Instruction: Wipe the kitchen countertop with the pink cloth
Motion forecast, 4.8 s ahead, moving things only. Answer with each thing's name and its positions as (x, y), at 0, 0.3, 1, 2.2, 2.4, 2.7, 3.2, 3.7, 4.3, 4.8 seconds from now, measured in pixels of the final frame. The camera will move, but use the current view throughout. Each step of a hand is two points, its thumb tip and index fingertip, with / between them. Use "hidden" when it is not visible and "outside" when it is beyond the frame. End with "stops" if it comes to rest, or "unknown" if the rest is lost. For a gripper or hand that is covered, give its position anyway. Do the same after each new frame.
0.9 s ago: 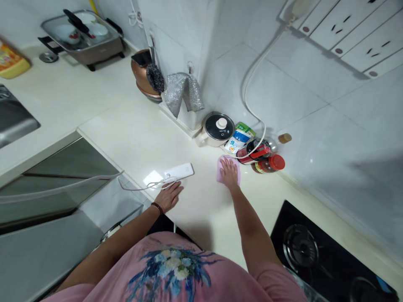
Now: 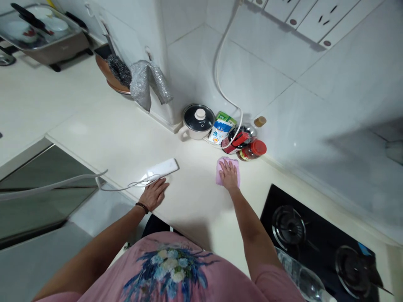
pink cloth: (228, 172) (258, 178) (260, 190) (230, 213) (234, 196) (239, 178) (210, 202) (201, 198) (198, 155) (185, 151)
right hand: (222, 171)/(222, 162) (252, 174)/(254, 166) (255, 186)/(259, 179) (224, 210)/(228, 199) (228, 194)/(232, 184) (233, 175)/(237, 168) (203, 201)/(206, 189) (195, 199)/(195, 187) (192, 154)/(195, 145) (177, 151)/(177, 142)

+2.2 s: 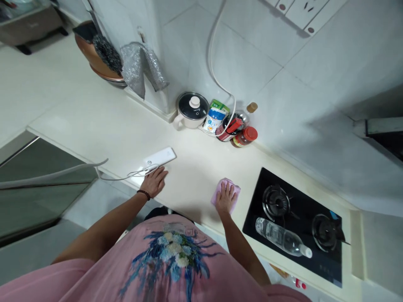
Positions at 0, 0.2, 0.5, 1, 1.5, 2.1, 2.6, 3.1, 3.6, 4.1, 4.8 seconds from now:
pink cloth: (226, 195) (229, 180) (233, 164) (208, 186) (199, 183) (194, 144) (181, 140) (203, 165) (228, 215) (242, 202) (251, 174)
right hand: (220, 193)/(223, 183) (223, 178)/(226, 169) (228, 161)/(231, 154) (201, 186)/(203, 175) (193, 184)/(192, 174) (188, 142)/(190, 134) (173, 140)/(172, 131) (197, 164)/(198, 155) (223, 212)/(228, 201) (238, 200)/(242, 191) (247, 172)/(250, 166)

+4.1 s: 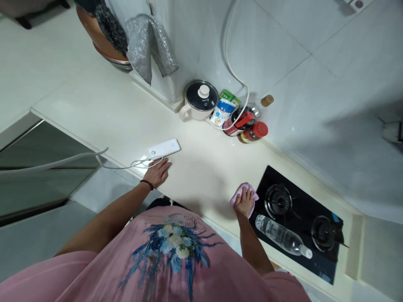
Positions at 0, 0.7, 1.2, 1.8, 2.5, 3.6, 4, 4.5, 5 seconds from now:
pink cloth: (244, 199) (256, 172) (229, 190) (202, 169) (182, 172) (173, 175) (214, 202) (159, 175) (210, 209)
white power bank: (164, 149) (164, 149) (164, 149) (164, 149) (158, 142) (128, 132) stops
left hand: (166, 171)/(171, 164) (166, 172)/(171, 164) (167, 172)/(171, 164) (166, 170)/(171, 159) (158, 151)/(156, 136) (149, 159)/(156, 151) (144, 161)/(149, 154) stops
right hand: (240, 196)/(245, 188) (252, 170)/(256, 163) (223, 187)/(227, 178) (195, 169)/(198, 159) (176, 171)/(179, 160) (165, 179)/(166, 168) (209, 198)/(218, 190) (149, 181)/(146, 171) (202, 210)/(203, 199)

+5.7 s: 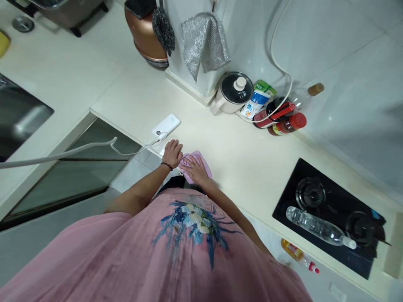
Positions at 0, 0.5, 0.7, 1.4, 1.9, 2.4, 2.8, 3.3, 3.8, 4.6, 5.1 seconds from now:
pink cloth: (195, 166) (253, 198) (266, 202) (222, 171) (267, 176) (212, 148) (219, 173) (220, 159) (220, 151) (218, 145) (213, 154)
right hand: (187, 173)/(181, 167) (248, 195)/(252, 187) (265, 195)/(272, 191) (215, 171)/(215, 161) (266, 169)/(273, 167) (205, 149)/(205, 139) (212, 174)/(210, 165) (215, 163)/(212, 155) (219, 150)/(214, 147) (218, 146)/(213, 141) (214, 157)/(209, 151)

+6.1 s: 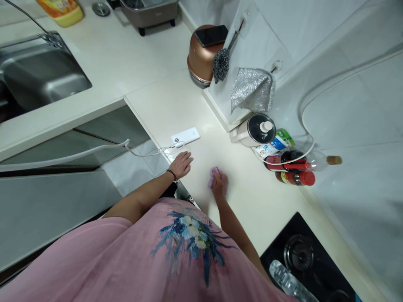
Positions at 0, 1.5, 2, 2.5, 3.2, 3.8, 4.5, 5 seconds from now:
pink cloth: (216, 178) (224, 152) (217, 196) (241, 176) (221, 214) (255, 189) (231, 222) (265, 200)
right hand: (216, 178)/(212, 172) (223, 152)/(219, 146) (216, 194)/(212, 188) (241, 179)/(239, 173) (220, 216)/(216, 209) (256, 191)/(255, 186) (232, 224)/(229, 217) (266, 202)/(265, 196)

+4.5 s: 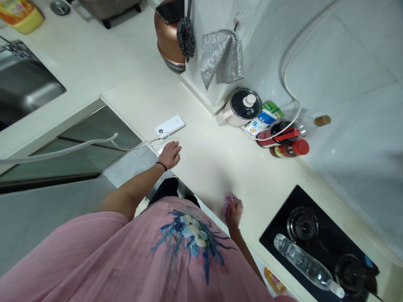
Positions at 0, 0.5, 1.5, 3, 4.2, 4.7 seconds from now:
pink cloth: (230, 204) (262, 178) (272, 190) (278, 179) (264, 181) (247, 151)
right hand: (231, 205)/(227, 200) (263, 179)/(262, 175) (274, 191)/(272, 188) (281, 179)/(280, 175) (267, 179)/(266, 176) (247, 149)/(247, 146)

